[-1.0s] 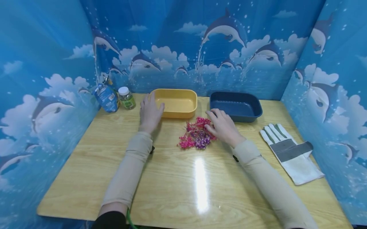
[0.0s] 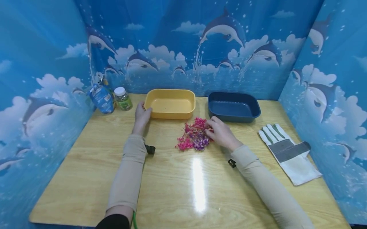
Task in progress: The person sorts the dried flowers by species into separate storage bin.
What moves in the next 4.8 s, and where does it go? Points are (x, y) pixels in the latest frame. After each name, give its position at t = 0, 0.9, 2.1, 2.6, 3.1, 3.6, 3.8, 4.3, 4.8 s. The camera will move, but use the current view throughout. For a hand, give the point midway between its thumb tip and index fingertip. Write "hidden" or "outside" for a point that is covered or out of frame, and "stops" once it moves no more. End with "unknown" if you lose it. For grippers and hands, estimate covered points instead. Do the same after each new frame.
small pink dried flower sprig: (208, 132) (215, 126) (174, 102) (164, 101) (157, 103) (162, 107) stops
right hand: (205, 130) (214, 115) (172, 91) (165, 91) (159, 95) (162, 89) (169, 87) (190, 105) (195, 125)

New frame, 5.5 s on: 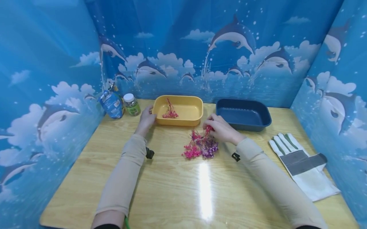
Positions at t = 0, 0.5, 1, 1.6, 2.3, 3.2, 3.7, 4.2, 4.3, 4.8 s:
pink dried flower sprig: (208, 130) (210, 128) (217, 120) (217, 119) (198, 106) (186, 106) (180, 113) stops
right hand: (206, 131) (208, 128) (213, 118) (213, 114) (195, 104) (184, 103) (181, 102) (186, 99) (188, 100) (186, 118)

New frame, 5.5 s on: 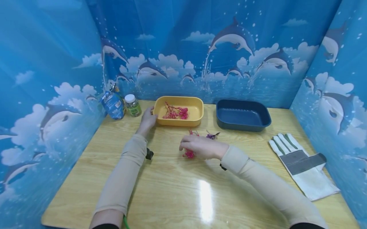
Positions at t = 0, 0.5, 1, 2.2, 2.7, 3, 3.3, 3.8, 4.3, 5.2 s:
bright pink dried flower bunch: (190, 153) (189, 152) (189, 149) (201, 126) (203, 128) (203, 126) (204, 119) (202, 101) (198, 98) (191, 109)
right hand: (186, 150) (184, 154) (186, 150) (202, 121) (208, 114) (207, 114) (208, 110) (203, 95) (199, 95) (194, 101)

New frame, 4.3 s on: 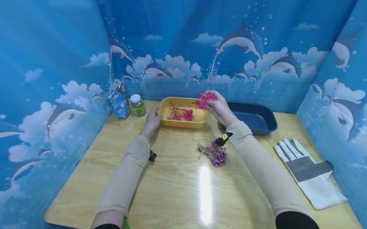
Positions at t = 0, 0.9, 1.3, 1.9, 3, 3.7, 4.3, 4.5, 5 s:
bright pink dried flower bunch: (205, 101) (197, 110) (200, 115) stops
small purple dried flower sprig: (215, 144) (215, 144) (215, 144) (215, 144) (215, 144) (222, 141) (223, 140) (223, 140) (223, 135)
dark blue storage bin: (250, 119) (250, 119) (250, 119) (250, 119) (250, 119) (250, 119) (244, 119) stops
left hand: (159, 111) (159, 112) (159, 112) (158, 111) (215, 124) (220, 141) (219, 143) (219, 143) (223, 136)
right hand: (206, 97) (200, 103) (205, 98) (236, 93) (280, 113) (274, 124) (268, 124) stops

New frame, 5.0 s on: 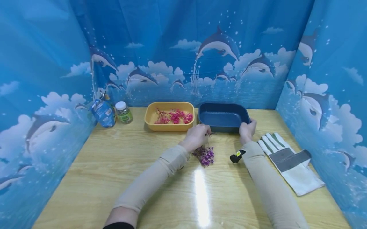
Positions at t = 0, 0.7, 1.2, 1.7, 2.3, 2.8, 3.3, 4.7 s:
small purple dried flower sprig: (207, 134) (210, 118) (212, 116) (208, 123) stops
bushy purple dried flower sprig: (205, 161) (205, 161) (205, 161) (205, 161) (205, 161) (205, 161) (205, 159) (205, 135)
left hand: (208, 135) (211, 118) (211, 116) (211, 113) (210, 124) (203, 141) (200, 151) (201, 138)

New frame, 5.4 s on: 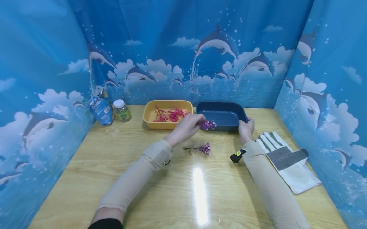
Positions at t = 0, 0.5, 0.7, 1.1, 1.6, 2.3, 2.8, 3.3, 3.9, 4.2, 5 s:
bushy purple dried flower sprig: (208, 125) (213, 114) (215, 110) (217, 106) (218, 106) (224, 117) stops
left hand: (202, 125) (209, 115) (211, 111) (213, 108) (214, 107) (213, 104) (211, 110) (207, 124) (204, 147) (201, 153) (202, 148)

